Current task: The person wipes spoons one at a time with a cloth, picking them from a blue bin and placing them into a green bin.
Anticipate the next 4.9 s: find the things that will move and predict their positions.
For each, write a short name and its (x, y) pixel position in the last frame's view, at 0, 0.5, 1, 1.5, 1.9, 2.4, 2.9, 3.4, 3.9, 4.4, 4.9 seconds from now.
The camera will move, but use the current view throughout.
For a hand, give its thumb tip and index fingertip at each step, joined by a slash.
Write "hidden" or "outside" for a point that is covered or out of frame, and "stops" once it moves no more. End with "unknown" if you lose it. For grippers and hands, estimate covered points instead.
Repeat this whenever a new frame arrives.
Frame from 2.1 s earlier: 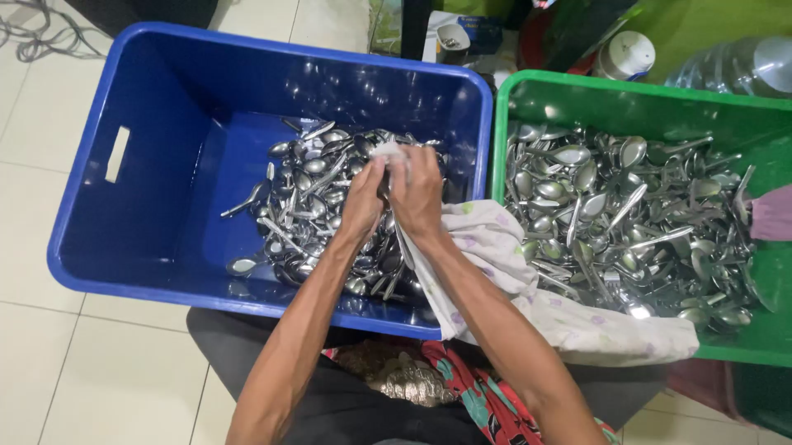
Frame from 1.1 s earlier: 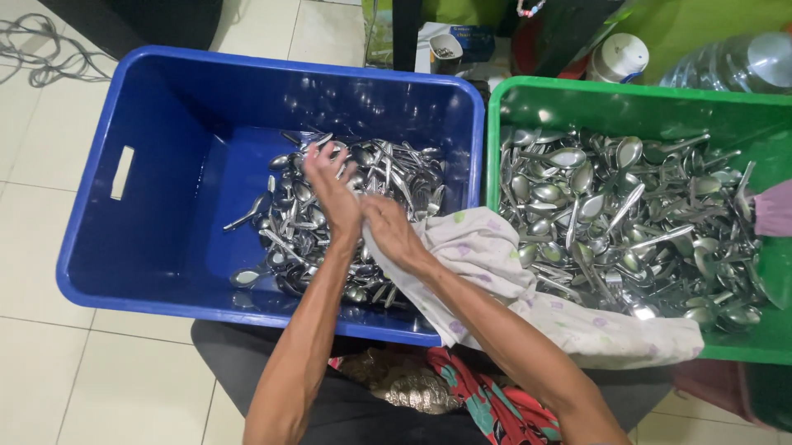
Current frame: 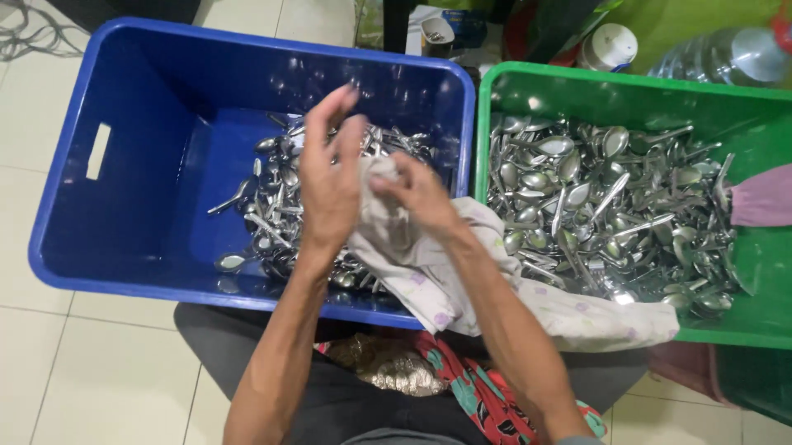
white floral cloth: (464, 266) (446, 263) (431, 278) (417, 265) (407, 261) (474, 260) (507, 307) (502, 217) (498, 271) (506, 274) (504, 281)
left hand: (354, 124)/(347, 91) (370, 191)/(352, 194) (297, 155)/(323, 110) (268, 162)/(270, 134) (256, 140)/(269, 120) (430, 239)/(427, 234) (484, 276)/(496, 259) (529, 337)/(533, 336) (302, 196)/(300, 191) (297, 164)/(294, 162) (327, 186)/(338, 202)
right hand: (370, 183)/(384, 178) (447, 191)/(427, 184) (407, 193)/(378, 165) (455, 174)/(444, 195) (477, 243)/(430, 225) (489, 203)/(477, 157) (500, 301)/(490, 278) (495, 64)/(535, 47) (382, 160)/(385, 152) (382, 161)/(380, 158) (362, 177)/(357, 162)

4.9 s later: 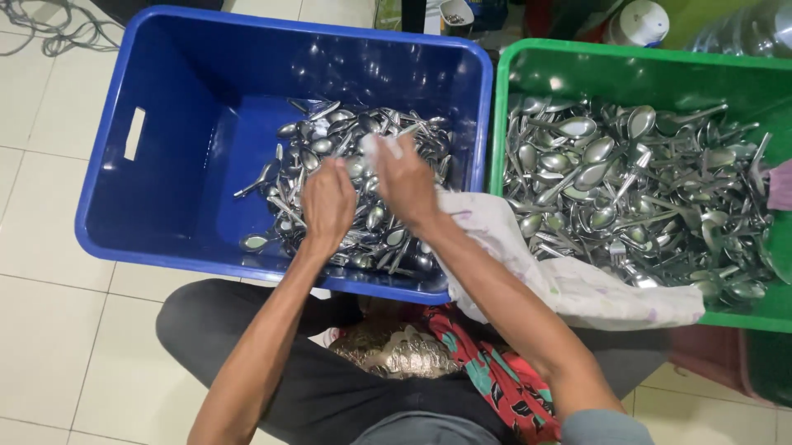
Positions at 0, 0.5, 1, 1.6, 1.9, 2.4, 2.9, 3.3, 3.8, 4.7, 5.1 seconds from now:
white floral cloth: (520, 266) (517, 264) (507, 255) (508, 259) (515, 257) (518, 260) (511, 261) (496, 263) (520, 261) (514, 256) (511, 252)
steel spoon: (350, 171) (345, 168) (370, 188) (358, 178) (346, 160) (396, 107) (341, 139) (357, 131) (383, 162) (368, 150) (382, 159)
left hand: (340, 165)/(352, 182) (342, 160)/(346, 181) (333, 167)/(332, 180) (336, 155)/(335, 166) (319, 129)/(317, 140) (413, 195)/(399, 194) (357, 150)/(383, 145) (351, 149)/(369, 160) (370, 167)/(385, 192) (359, 169)/(377, 172) (370, 176)/(380, 187)
right hand: (376, 156)/(372, 141) (376, 150)/(373, 136) (386, 161)/(387, 151) (371, 194)/(371, 195) (377, 192)/(377, 187) (405, 135)/(398, 138) (364, 168)/(359, 166) (431, 116)/(448, 87) (407, 129)/(404, 134) (424, 121)/(421, 114) (415, 123)/(412, 120)

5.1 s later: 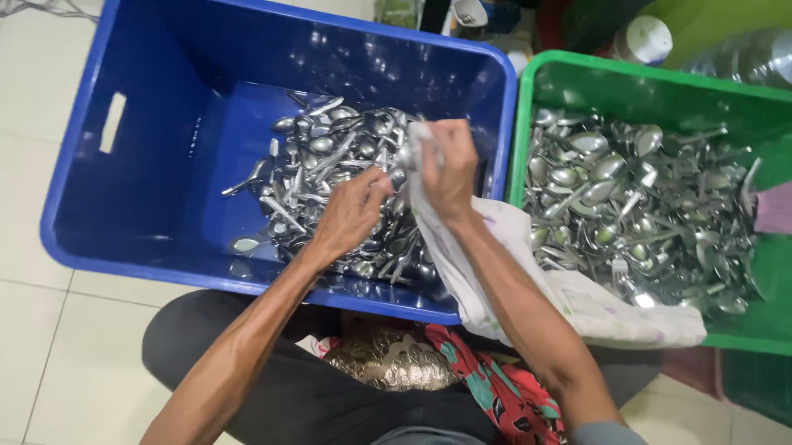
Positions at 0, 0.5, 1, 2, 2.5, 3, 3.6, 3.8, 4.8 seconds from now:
steel spoon: (392, 171) (384, 171) (398, 177) (388, 171) (407, 157) (366, 159) (348, 171) (322, 168) (392, 158)
left hand: (380, 188)/(388, 199) (369, 201)/(374, 196) (384, 193)/(393, 206) (382, 187)/(388, 203) (398, 185)/(407, 214) (336, 136)/(360, 139) (320, 124)/(351, 124) (288, 102)/(317, 106) (377, 174)/(390, 178)
right hand: (427, 136)/(425, 133) (398, 153)/(397, 150) (431, 136)/(427, 129) (414, 148)/(412, 151) (400, 152)/(399, 164) (404, 151)/(398, 149) (369, 191)/(358, 198) (368, 219)/(357, 224) (393, 181)/(381, 168)

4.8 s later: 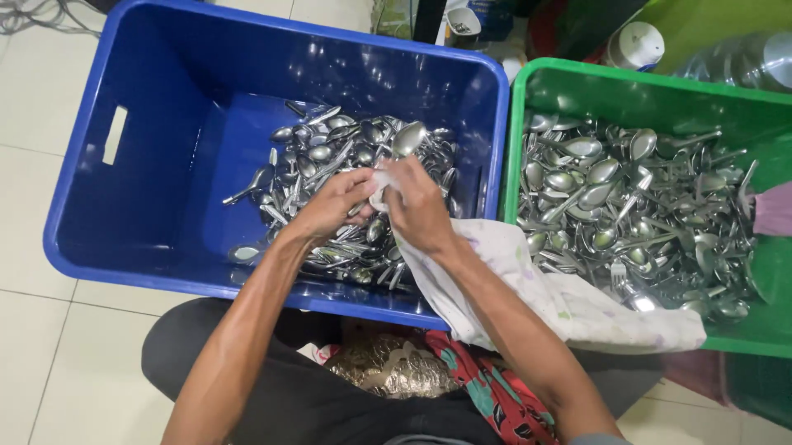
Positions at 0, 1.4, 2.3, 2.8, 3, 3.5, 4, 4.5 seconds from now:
steel spoon: (389, 163) (402, 162) (402, 171) (344, 186) (337, 168) (386, 180) (360, 174) (729, 195)
left hand: (374, 179)/(387, 183) (389, 190)/(396, 188) (348, 136)/(386, 134) (306, 126)/(336, 127) (317, 131)/(342, 140) (373, 185)/(389, 200) (361, 195)/(370, 188) (424, 128)/(428, 104)
right hand: (391, 185)/(378, 173) (427, 123)/(421, 145) (369, 185)/(360, 177) (365, 217)/(356, 215) (362, 210)/(356, 212) (389, 168)/(391, 163) (413, 152)/(414, 148) (413, 150)/(402, 141)

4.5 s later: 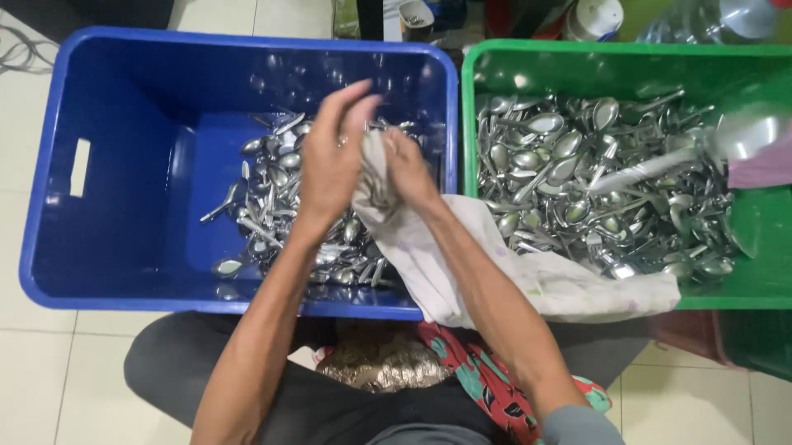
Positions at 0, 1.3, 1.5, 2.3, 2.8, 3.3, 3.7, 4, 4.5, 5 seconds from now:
white floral cloth: (489, 260) (590, 230) (485, 232) (502, 243) (500, 245) (499, 244) (500, 241) (497, 241) (503, 247) (504, 250)
left hand: (374, 119)/(377, 94) (554, 330)/(551, 327) (473, 274)/(455, 274) (349, 200)/(335, 209) (325, 194)/(325, 199) (285, 44)/(301, 36) (293, 84)/(285, 64) (299, 151)/(288, 148) (304, 195)/(308, 197) (345, 184)/(355, 188)
right hand: (381, 142)/(370, 135) (719, 145)/(688, 130) (463, 74)/(465, 66) (414, 117)/(400, 117) (414, 117)/(401, 119) (410, 120)/(398, 121) (408, 117)/(396, 119) (409, 115)/(409, 115) (398, 123)/(396, 119) (371, 155)/(371, 146)

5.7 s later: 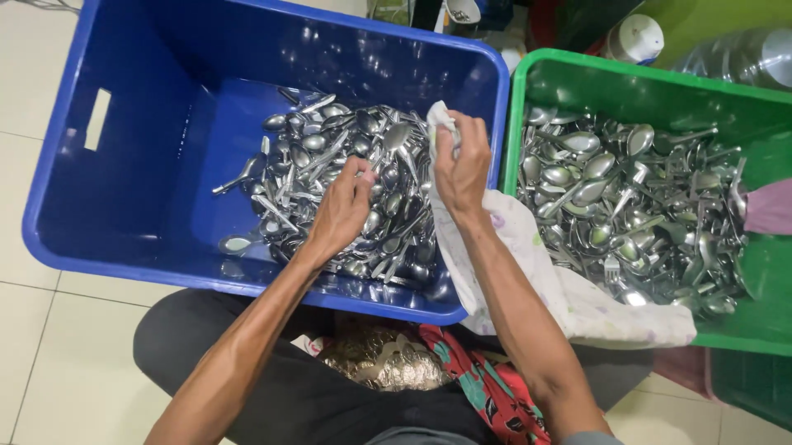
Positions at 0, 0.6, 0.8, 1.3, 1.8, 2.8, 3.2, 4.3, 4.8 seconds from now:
steel spoon: (381, 156) (378, 161) (377, 159) (395, 171) (397, 165) (373, 167) (364, 159) (348, 135) (389, 167)
left hand: (366, 177)/(375, 180) (367, 174)/(378, 187) (376, 181)/(377, 185) (392, 188)/(394, 198) (400, 199)/(399, 193) (370, 152)/(372, 163) (343, 131)/(340, 153) (362, 145)/(389, 141) (384, 177)/(392, 196)
right hand: (441, 130)/(441, 121) (408, 153)/(398, 136) (403, 156)/(392, 143) (406, 154)/(409, 132) (397, 164)/(412, 161) (373, 190)/(378, 172) (377, 190)/(379, 201) (379, 176)/(374, 177) (394, 153)/(395, 149)

